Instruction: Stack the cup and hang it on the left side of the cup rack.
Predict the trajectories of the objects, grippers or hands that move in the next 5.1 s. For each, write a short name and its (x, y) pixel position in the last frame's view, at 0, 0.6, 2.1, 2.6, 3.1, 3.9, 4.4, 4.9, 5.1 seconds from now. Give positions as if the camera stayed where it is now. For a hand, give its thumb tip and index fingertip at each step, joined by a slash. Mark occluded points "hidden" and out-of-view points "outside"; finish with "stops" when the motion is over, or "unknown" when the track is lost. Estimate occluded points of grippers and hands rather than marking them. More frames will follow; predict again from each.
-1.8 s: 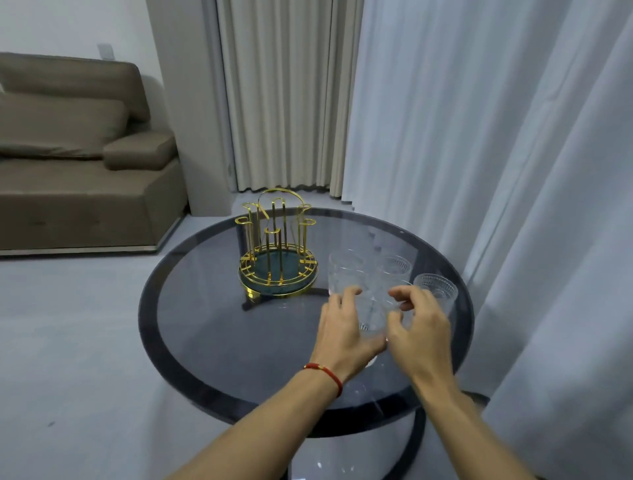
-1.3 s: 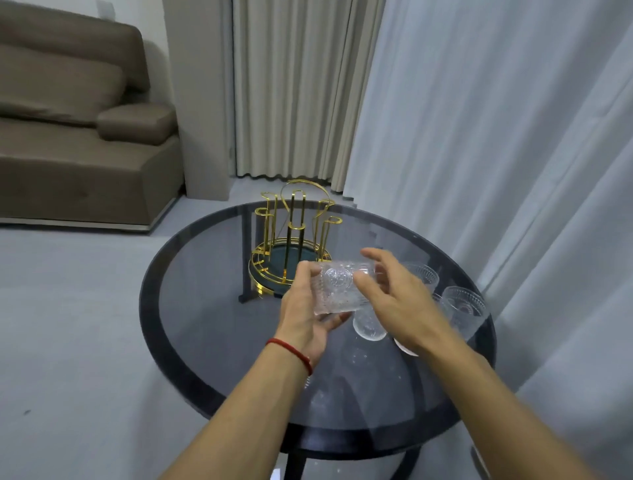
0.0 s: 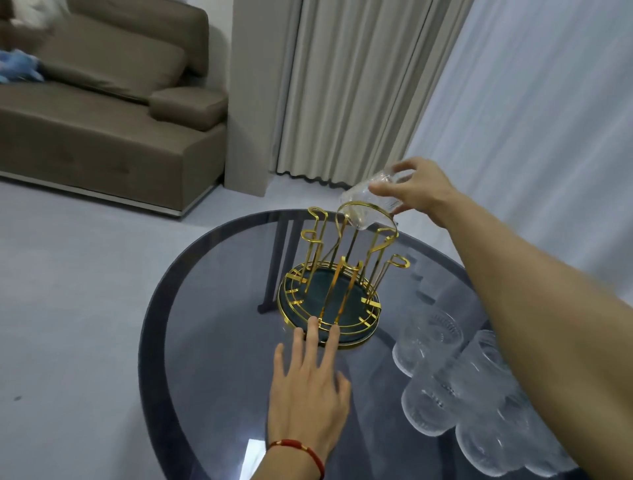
clear ribbed glass cup: (368, 201) (346, 233) (353, 236) stops
clear ribbed glass cup: (438, 398) (438, 398) (394, 392) (405, 358) (405, 198) (315, 214) (309, 235) stops
left hand: (344, 366)/(335, 319) (342, 367)/(336, 318) (431, 408)/(400, 354) (363, 345)/(377, 344) (348, 385)/(342, 333) (348, 383)/(339, 335) (348, 382)/(338, 335) (348, 388)/(338, 343) (366, 392)/(351, 349)
right hand: (369, 189)/(391, 172) (352, 232)/(338, 206) (376, 434)/(399, 342) (439, 348)/(445, 322) (433, 180)/(460, 161) (301, 191)/(315, 169) (310, 219)/(311, 194) (355, 273)/(348, 254) (409, 385)/(402, 351)

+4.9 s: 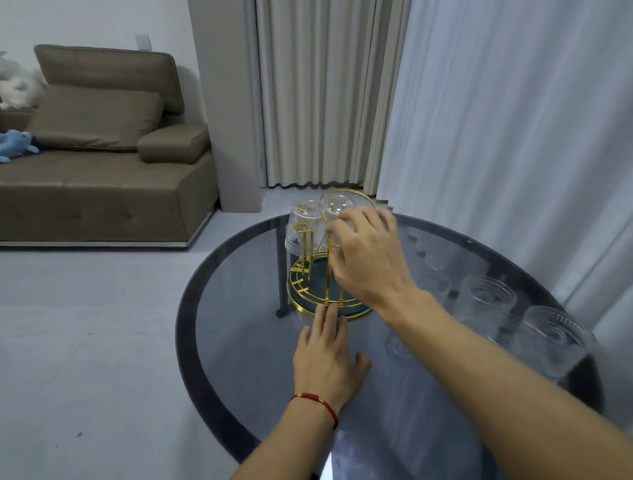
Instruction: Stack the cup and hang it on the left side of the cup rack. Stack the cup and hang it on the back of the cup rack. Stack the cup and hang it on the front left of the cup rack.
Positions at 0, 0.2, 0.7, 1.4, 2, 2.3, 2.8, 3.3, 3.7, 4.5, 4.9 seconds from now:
clear ribbed glass cup: (521, 363) (521, 363) (521, 363) (464, 351) (411, 324) (452, 257) (401, 197) (376, 209) (370, 227) (373, 233) (373, 233)
clear ribbed glass cup: (429, 287) (429, 287) (429, 287) (429, 287) (429, 287) (429, 287) (429, 287) (429, 287) (429, 287) (429, 287) (413, 314)
left hand: (360, 349)/(345, 315) (375, 347)/(356, 316) (415, 358)/(407, 325) (480, 381)/(447, 320) (406, 313)/(391, 294) (361, 337)/(345, 293) (355, 341)/(345, 296) (356, 339)/(350, 295) (358, 340)/(349, 293) (373, 342)/(364, 296) (419, 326)/(385, 294)
right hand: (341, 248)/(333, 234) (403, 326)/(393, 301) (480, 351)/(519, 310) (439, 381)/(463, 315) (438, 296)/(412, 300) (482, 239)/(478, 238) (409, 168)/(425, 169) (364, 198)/(387, 169) (365, 228)/(369, 195) (408, 305)/(418, 266) (397, 344)/(413, 267)

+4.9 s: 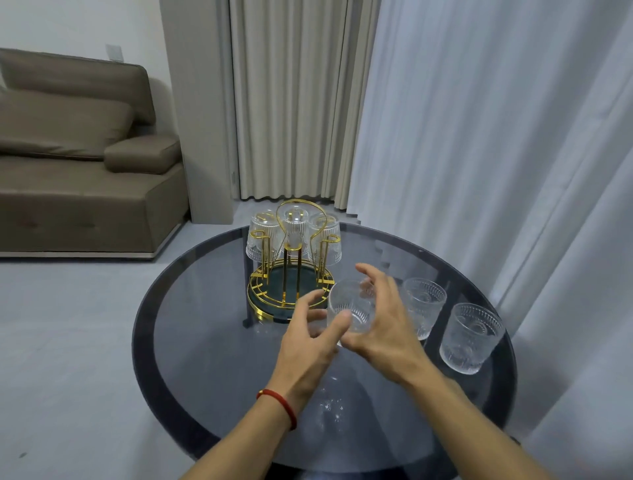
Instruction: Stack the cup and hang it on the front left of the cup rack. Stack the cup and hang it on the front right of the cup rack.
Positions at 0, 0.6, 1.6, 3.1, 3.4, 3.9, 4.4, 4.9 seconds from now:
clear ribbed glass cup: (351, 308) (322, 325) (280, 210) (261, 255) stops
clear ribbed glass cup: (470, 337) (470, 337) (470, 337) (470, 337) (470, 337) (477, 335) (368, 329) (358, 265)
left hand: (351, 315)/(329, 291) (320, 314)/(317, 312) (299, 342)/(283, 310) (299, 333)/(289, 314) (333, 341)/(330, 321) (359, 345)/(355, 323) (359, 298)/(340, 297) (309, 322)/(303, 301)
right hand: (338, 335)/(353, 267) (346, 308)/(331, 313) (273, 191)/(308, 171) (343, 286)/(347, 271) (428, 343)/(452, 308) (451, 335)/(497, 333) (349, 356)/(372, 290) (371, 256)/(394, 237)

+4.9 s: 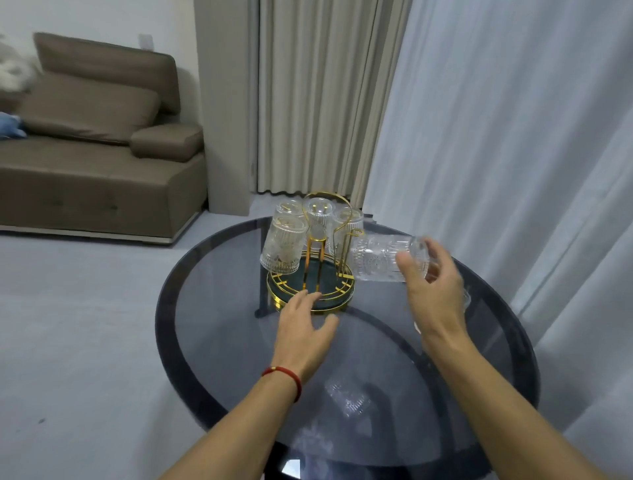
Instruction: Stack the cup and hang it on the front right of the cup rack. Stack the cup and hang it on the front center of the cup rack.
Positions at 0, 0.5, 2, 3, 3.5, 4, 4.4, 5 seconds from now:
clear ribbed glass cup: (388, 258) (353, 235) (350, 255) stops
clear ribbed glass cup: (460, 302) (460, 302) (379, 315) (316, 238) (312, 261) stops
left hand: (330, 313)/(324, 292) (330, 336)/(326, 295) (374, 299)/(357, 295) (323, 332)/(320, 294) (332, 326)/(318, 289) stops
right hand: (400, 250)/(423, 234) (350, 221)/(378, 202) (362, 343)/(379, 287) (307, 223)/(327, 209) (293, 239)/(314, 230) (358, 245)/(374, 224) (340, 240)/(364, 219) (350, 245)/(358, 223)

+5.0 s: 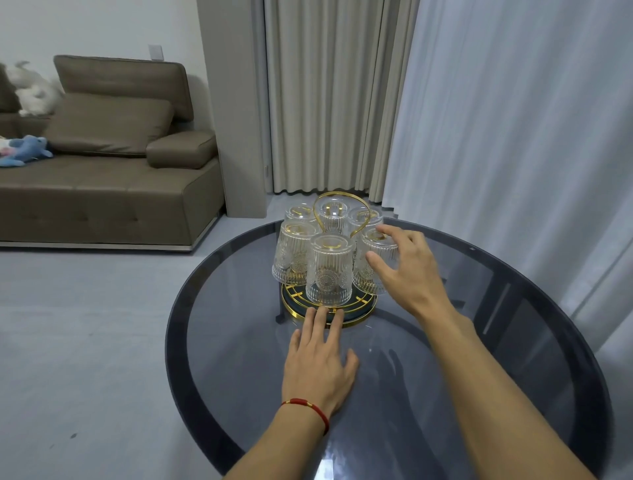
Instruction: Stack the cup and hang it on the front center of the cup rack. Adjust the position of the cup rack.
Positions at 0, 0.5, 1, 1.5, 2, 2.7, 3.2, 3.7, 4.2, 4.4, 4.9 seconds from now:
right hand: (369, 252)/(377, 225) (374, 260)/(366, 233) (379, 261)/(370, 235) (378, 201)/(365, 205) (380, 198)/(361, 215) (378, 181)/(374, 189) (366, 170)/(353, 187) (336, 159)/(331, 206) (334, 157)/(336, 193) (331, 155)/(330, 204) (347, 157)/(336, 210)

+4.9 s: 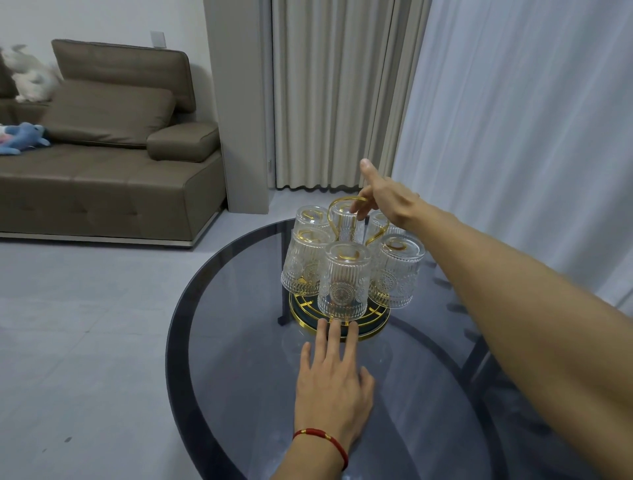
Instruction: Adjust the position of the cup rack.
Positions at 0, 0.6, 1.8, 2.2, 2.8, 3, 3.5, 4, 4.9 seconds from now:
right hand: (366, 159)/(351, 215) (364, 162)/(351, 206) (318, 155)/(323, 206) (319, 158)/(322, 204) (317, 160)/(322, 208) (318, 159)/(322, 209) (338, 151)/(339, 172) (339, 229)/(337, 244) (341, 226)/(334, 235)

